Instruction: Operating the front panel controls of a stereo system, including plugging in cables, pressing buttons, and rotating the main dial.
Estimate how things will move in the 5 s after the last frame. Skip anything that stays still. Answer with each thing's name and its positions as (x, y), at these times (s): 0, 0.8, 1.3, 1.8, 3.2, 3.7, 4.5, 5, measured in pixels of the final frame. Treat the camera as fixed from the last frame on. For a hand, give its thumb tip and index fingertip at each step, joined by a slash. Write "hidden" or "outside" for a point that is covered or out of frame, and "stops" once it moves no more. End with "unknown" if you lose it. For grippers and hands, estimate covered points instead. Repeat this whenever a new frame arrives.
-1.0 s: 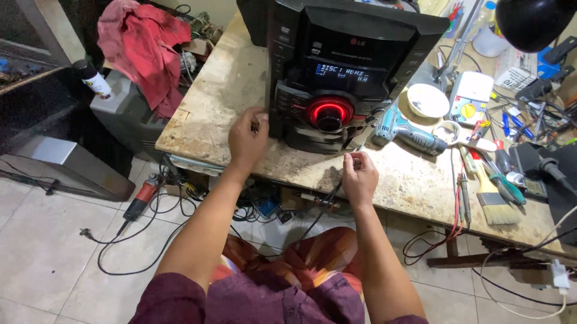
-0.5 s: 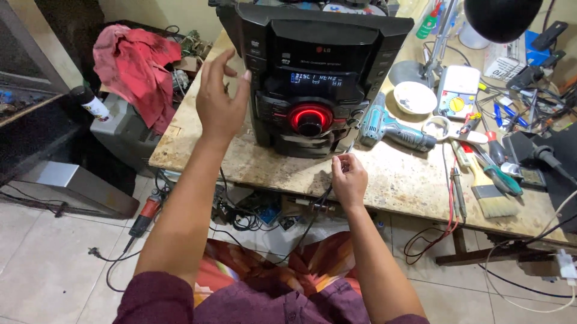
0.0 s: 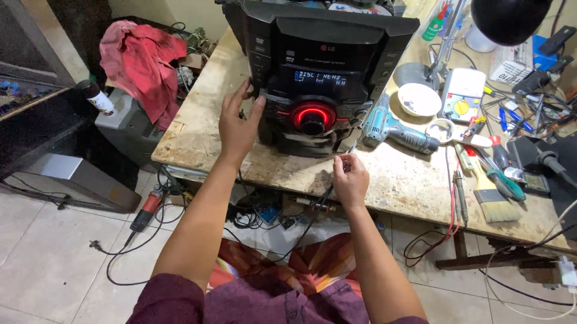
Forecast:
left hand: (260, 98)/(248, 80) (261, 95)/(247, 79) (250, 118)/(241, 109) (250, 143)/(244, 127) (251, 145)/(248, 134) stops
right hand: (335, 158)/(337, 159) (333, 158)/(335, 159) (330, 159)/(332, 161) (328, 163)/(332, 161) stops

